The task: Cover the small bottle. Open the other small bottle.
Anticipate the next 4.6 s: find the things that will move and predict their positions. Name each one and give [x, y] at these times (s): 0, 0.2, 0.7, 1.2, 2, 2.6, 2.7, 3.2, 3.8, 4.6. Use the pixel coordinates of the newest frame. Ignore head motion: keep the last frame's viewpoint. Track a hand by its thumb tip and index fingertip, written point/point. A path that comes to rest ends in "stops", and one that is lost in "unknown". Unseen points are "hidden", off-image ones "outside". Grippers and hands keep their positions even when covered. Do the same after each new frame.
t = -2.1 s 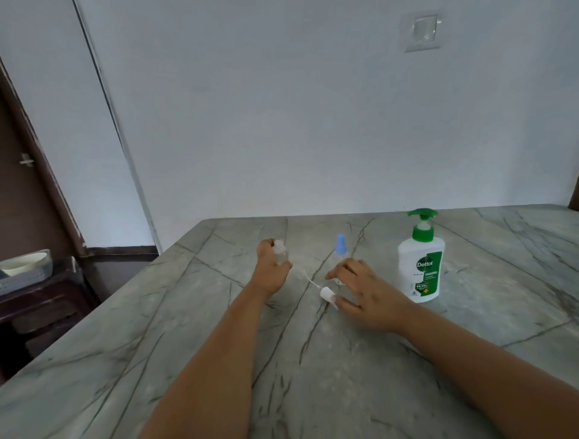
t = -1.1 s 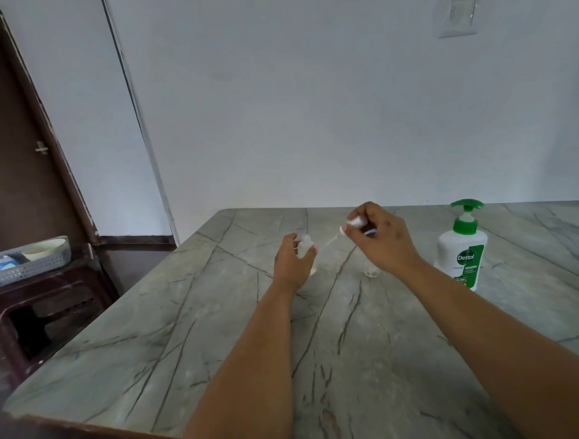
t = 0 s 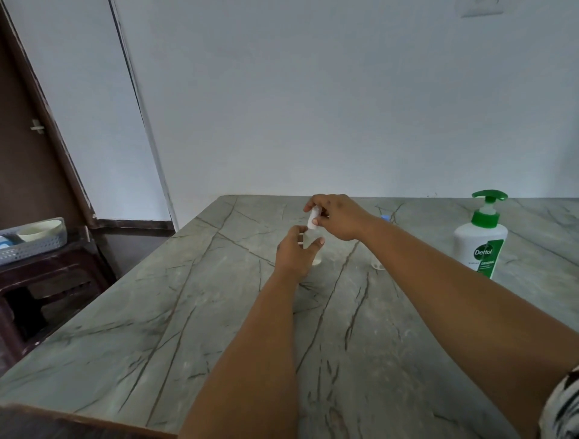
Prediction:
left hand: [322, 236]/[306, 227] [322, 236]/[307, 228] [323, 238]/[310, 228] [323, 238]/[308, 225] [322, 238]/[307, 225] [322, 238]/[309, 228] [323, 239]/[311, 230] [323, 240]/[309, 229] [377, 240]/[357, 212] [380, 249]/[372, 240]
right hand: [314, 218]/[306, 210] [310, 217]/[303, 207] [310, 221]/[304, 215] [305, 223]/[303, 213] [300, 220]/[316, 218] [309, 224]/[303, 213] [313, 229]/[304, 215] [314, 229]/[303, 208] [370, 226]/[376, 214] [365, 227]/[379, 230]

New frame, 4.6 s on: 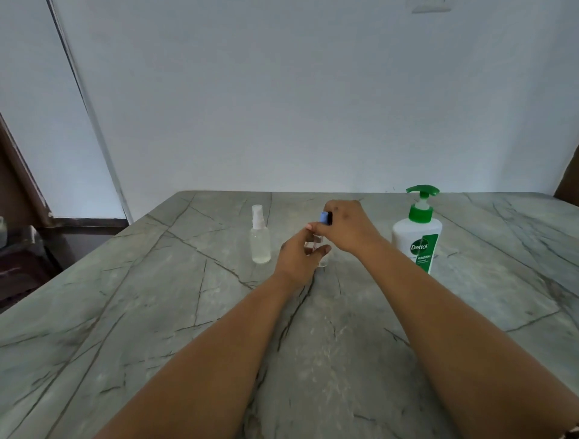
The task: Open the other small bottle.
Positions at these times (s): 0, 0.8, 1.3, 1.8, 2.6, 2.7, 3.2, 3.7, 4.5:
right hand: [310, 223]/[325, 226] [313, 228]/[317, 210] [318, 226]/[314, 203] [322, 223]/[311, 197] [317, 221]/[317, 199] [318, 218]/[313, 196] [310, 225]/[315, 200] stops

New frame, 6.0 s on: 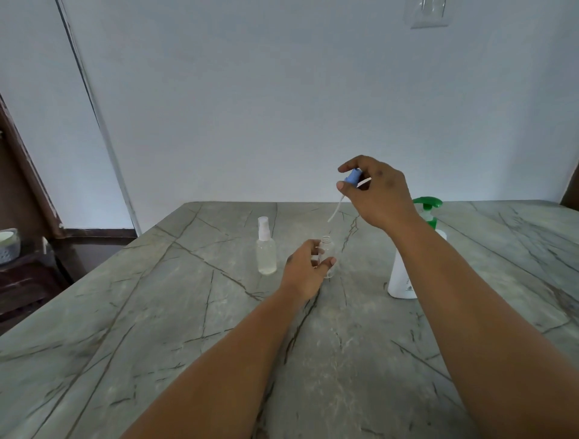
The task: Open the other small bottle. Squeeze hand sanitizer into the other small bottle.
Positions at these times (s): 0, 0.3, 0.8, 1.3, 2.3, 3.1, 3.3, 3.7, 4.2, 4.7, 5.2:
blue spray cap with dip tube: [352, 179] [345, 183] [340, 191] [272, 284] [273, 291] stops
small clear plastic bottle: [326, 257] [327, 258] [328, 257] [328, 257] [334, 253] [381, 232] [385, 231] [389, 231] stops
left hand: [332, 255]/[321, 241] [332, 256]/[317, 237] [316, 241]/[306, 232] [191, 237]/[193, 237] [347, 250]/[329, 239] [386, 208]/[412, 228] [388, 209]/[414, 228] [391, 209]/[416, 228] [391, 210]/[410, 227] stops
right hand: [339, 181]/[340, 170] [333, 188]/[338, 182] [340, 190]/[337, 185] [271, 285]/[281, 284] [427, 192]/[413, 197] [435, 212]/[419, 198] [433, 215]/[417, 197] [430, 218]/[416, 204] [430, 219]/[415, 206] stops

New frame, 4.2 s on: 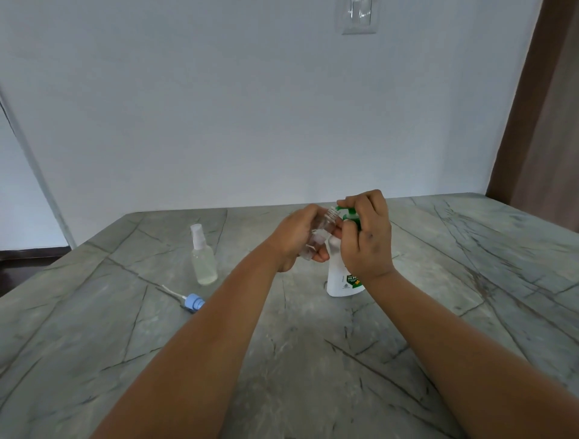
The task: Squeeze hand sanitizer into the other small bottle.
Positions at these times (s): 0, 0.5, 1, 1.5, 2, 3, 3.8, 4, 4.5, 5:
right hand: [354, 217]/[341, 205] [351, 217]/[340, 206] [350, 218]/[340, 208] [350, 218]/[341, 208] [349, 217]/[340, 210] [350, 217]/[341, 210] [352, 218]/[341, 217] [352, 216]/[344, 218] [352, 216]/[343, 215] [351, 215]/[339, 205]

